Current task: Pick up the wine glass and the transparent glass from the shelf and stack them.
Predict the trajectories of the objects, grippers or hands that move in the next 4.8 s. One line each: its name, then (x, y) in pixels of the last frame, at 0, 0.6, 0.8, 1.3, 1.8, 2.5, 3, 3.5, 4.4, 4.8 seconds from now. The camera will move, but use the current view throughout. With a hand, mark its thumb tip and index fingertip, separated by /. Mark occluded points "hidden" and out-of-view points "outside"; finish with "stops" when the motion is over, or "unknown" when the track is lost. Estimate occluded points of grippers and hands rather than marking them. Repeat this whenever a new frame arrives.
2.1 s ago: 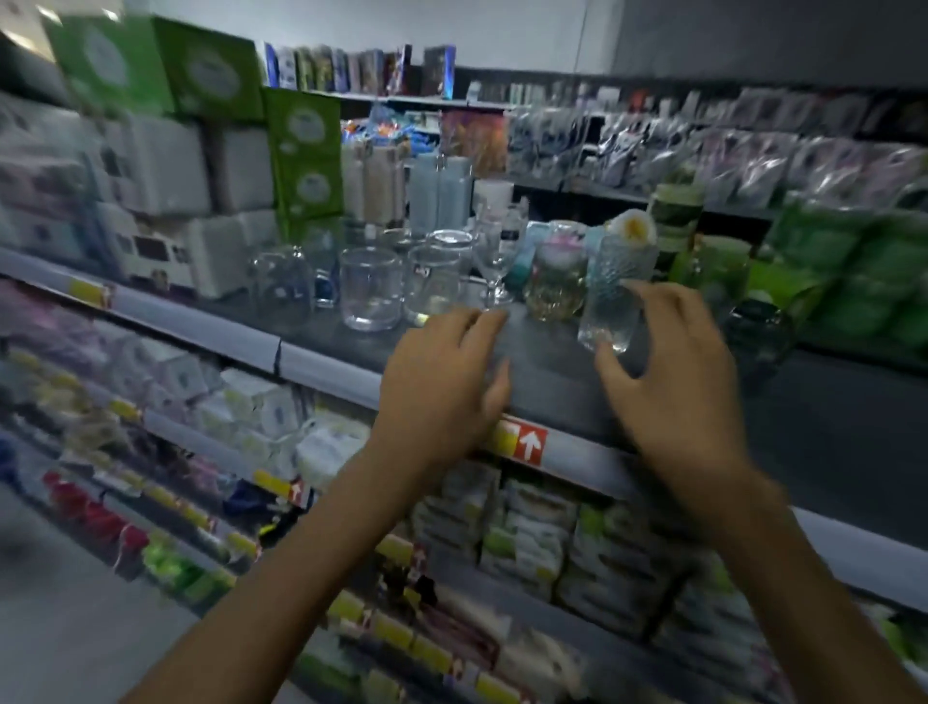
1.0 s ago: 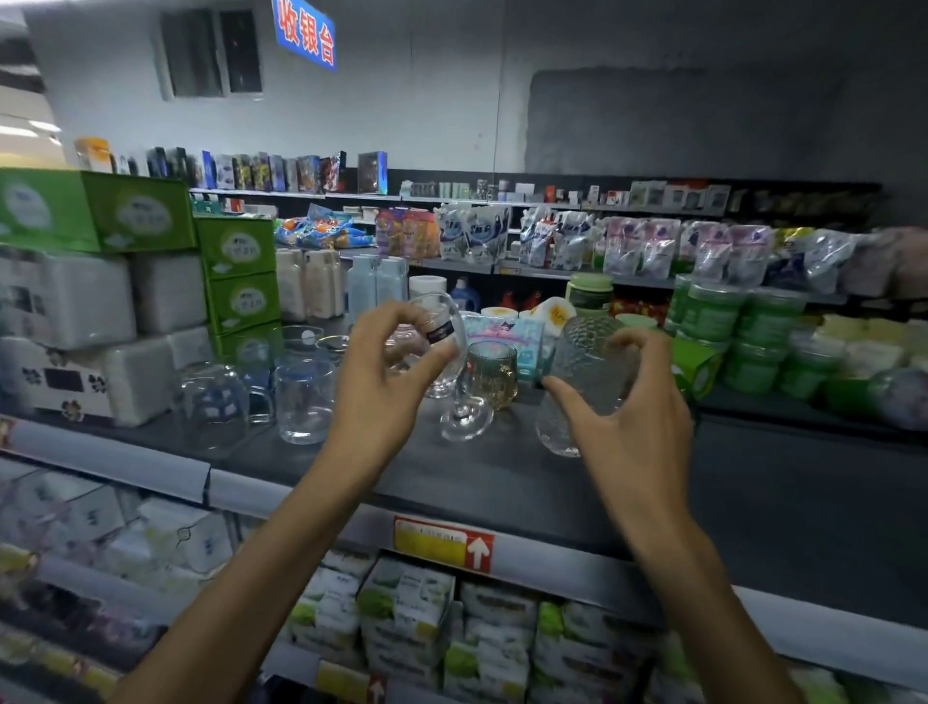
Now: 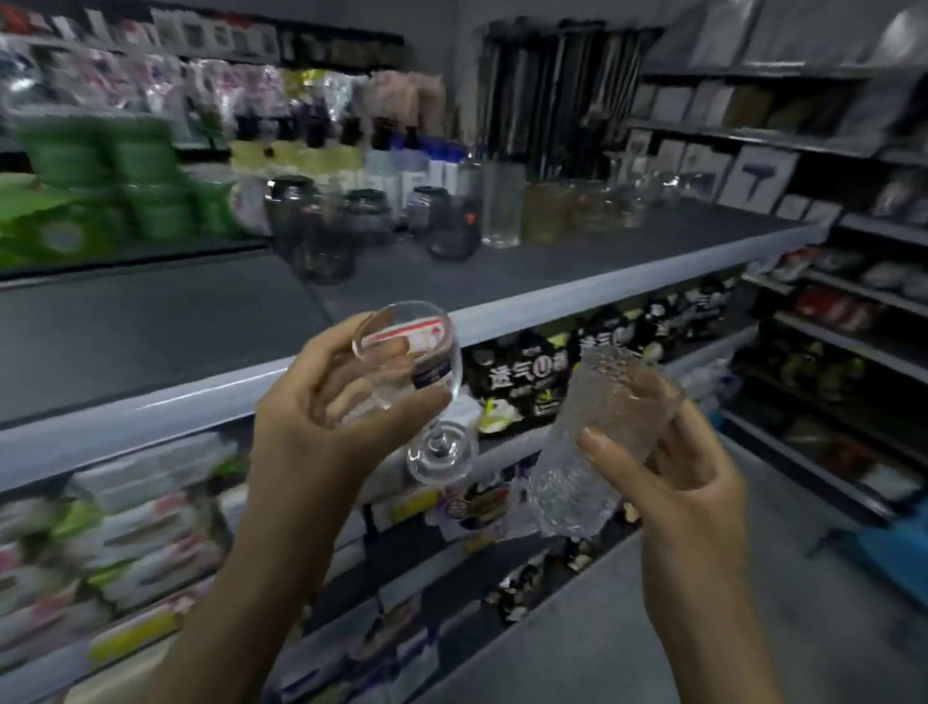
clear wine glass with dark label: (420, 380) (697, 263) (708, 231) (708, 177) (671, 190) (659, 195) stops
tall textured clear glass: (602, 441) (796, 319) (793, 267) (781, 211) (759, 198) (760, 189) (691, 193) (570, 200) (538, 216) (599, 191)
left hand: (440, 415)/(391, 326) (721, 265)/(685, 222) (731, 228)/(693, 195) (735, 164)/(699, 147) (702, 169)/(670, 159) (719, 181)/(693, 167) (686, 231)/(669, 192) (571, 229)/(551, 191) (545, 242)/(508, 213) (578, 243)/(559, 219)
right hand: (587, 440)/(630, 374) (777, 313)/(812, 286) (778, 261)/(811, 235) (777, 206)/(787, 186) (749, 201)/(755, 176) (768, 189)/(741, 169) (703, 189)/(676, 161) (571, 192)/(570, 150) (538, 208)/(540, 169) (619, 222)/(620, 186)

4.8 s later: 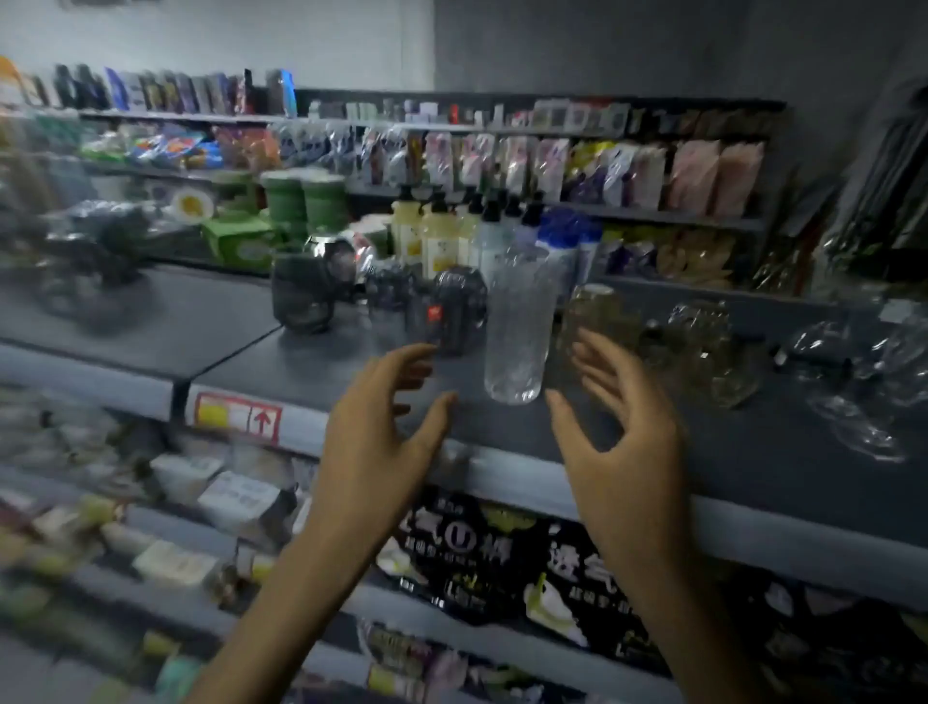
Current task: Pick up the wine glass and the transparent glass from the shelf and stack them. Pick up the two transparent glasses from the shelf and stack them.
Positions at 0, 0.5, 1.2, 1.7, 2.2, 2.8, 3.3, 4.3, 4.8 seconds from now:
left hand: (447, 395)/(433, 350) outside outside outside outside outside outside outside unknown
right hand: (552, 393)/(577, 333) outside outside outside outside outside outside outside outside

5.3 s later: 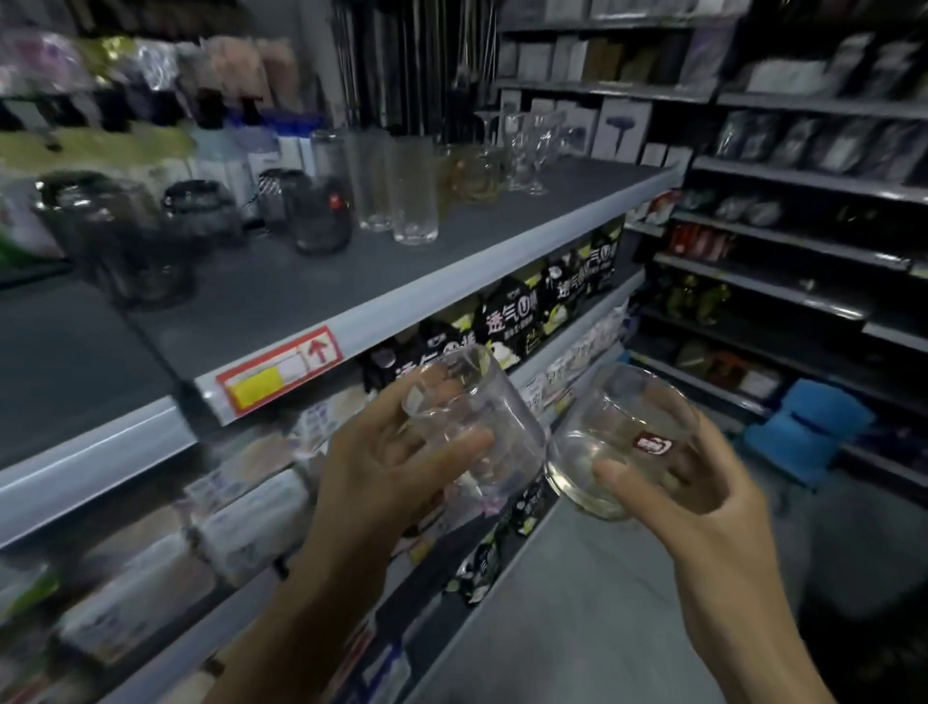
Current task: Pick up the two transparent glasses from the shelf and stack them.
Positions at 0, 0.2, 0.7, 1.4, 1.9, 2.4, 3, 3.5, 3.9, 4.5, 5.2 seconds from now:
short plain clear glass: (476, 428) (524, 321) (614, 196) (630, 148) (590, 145) (561, 150) (548, 158) (587, 130) stops
short clear glass with red label: (621, 441) (628, 329) (673, 202) (676, 136) (641, 122) (629, 134) (628, 136) (629, 140) (617, 149) (597, 151) (600, 150)
left hand: (500, 443)/(475, 370) (546, 356)/(521, 293) (632, 219)/(620, 184) (645, 153)/(614, 134) (601, 143)/(575, 130) (570, 143)/(546, 136) (560, 151)/(532, 143) (638, 132)/(599, 130) (623, 148)/(588, 147) (598, 154)/(565, 150) (609, 155)/(565, 156)
right hand: (599, 478)/(642, 382) (611, 363)/(647, 300) (657, 233)/(686, 191) (663, 161)/(670, 133) (627, 140)/(632, 114) (617, 148)/(614, 129) (617, 151)/(612, 130) (622, 161)/(612, 138) (606, 168)/(600, 142) (588, 169)/(587, 141) (599, 166)/(588, 143)

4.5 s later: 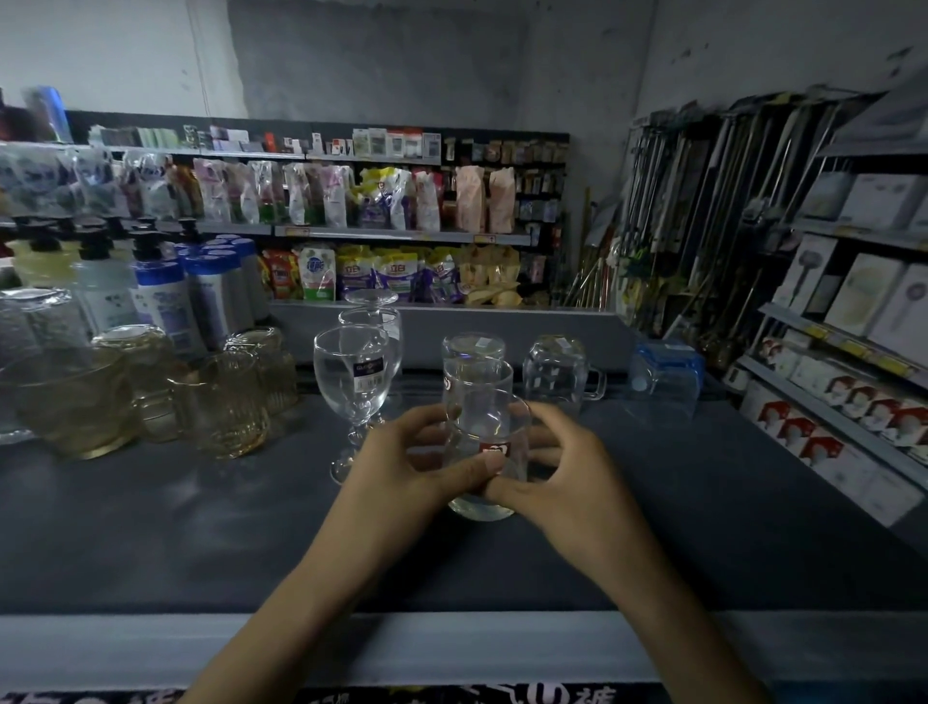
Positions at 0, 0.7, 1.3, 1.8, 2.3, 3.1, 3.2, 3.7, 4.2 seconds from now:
left hand: (501, 465)/(468, 411) (506, 490)/(442, 428) outside unknown
right hand: (475, 487)/(493, 419) (497, 497)/(524, 421) outside unknown

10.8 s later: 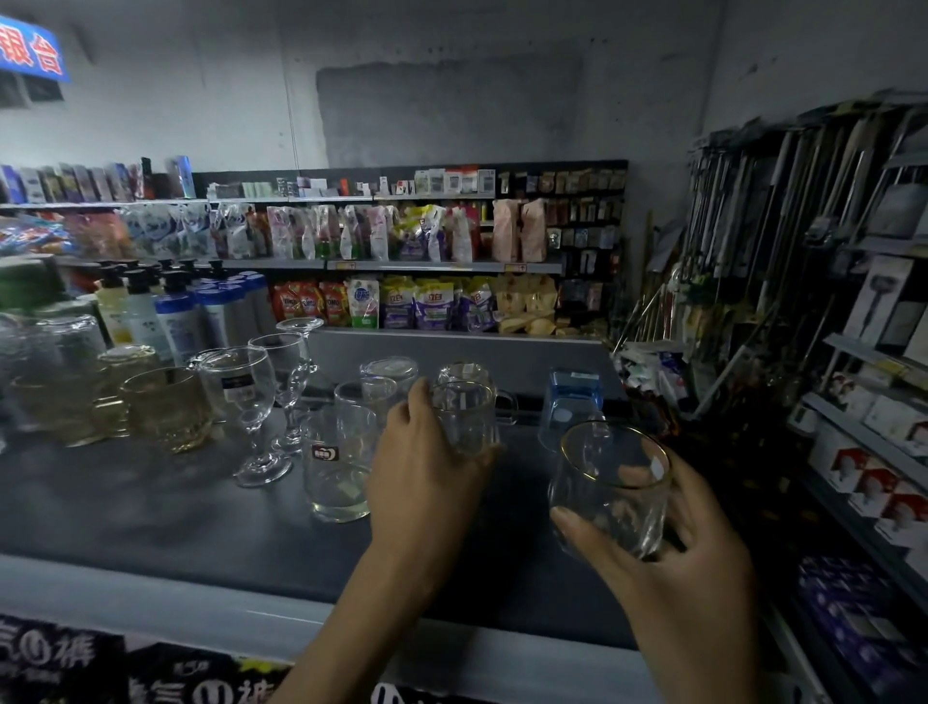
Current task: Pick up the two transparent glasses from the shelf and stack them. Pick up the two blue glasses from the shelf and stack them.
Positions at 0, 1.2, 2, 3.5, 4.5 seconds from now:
gold-rimmed clear glass mug with white sticker: (610, 489) (425, 481) (411, 551) hidden hidden
left hand: (508, 449)/(428, 373) (448, 507)/(417, 439) (303, 671)/(280, 613) unknown
right hand: (561, 540)/(621, 439) (443, 521)/(447, 433) (435, 668)/(445, 597) outside outside

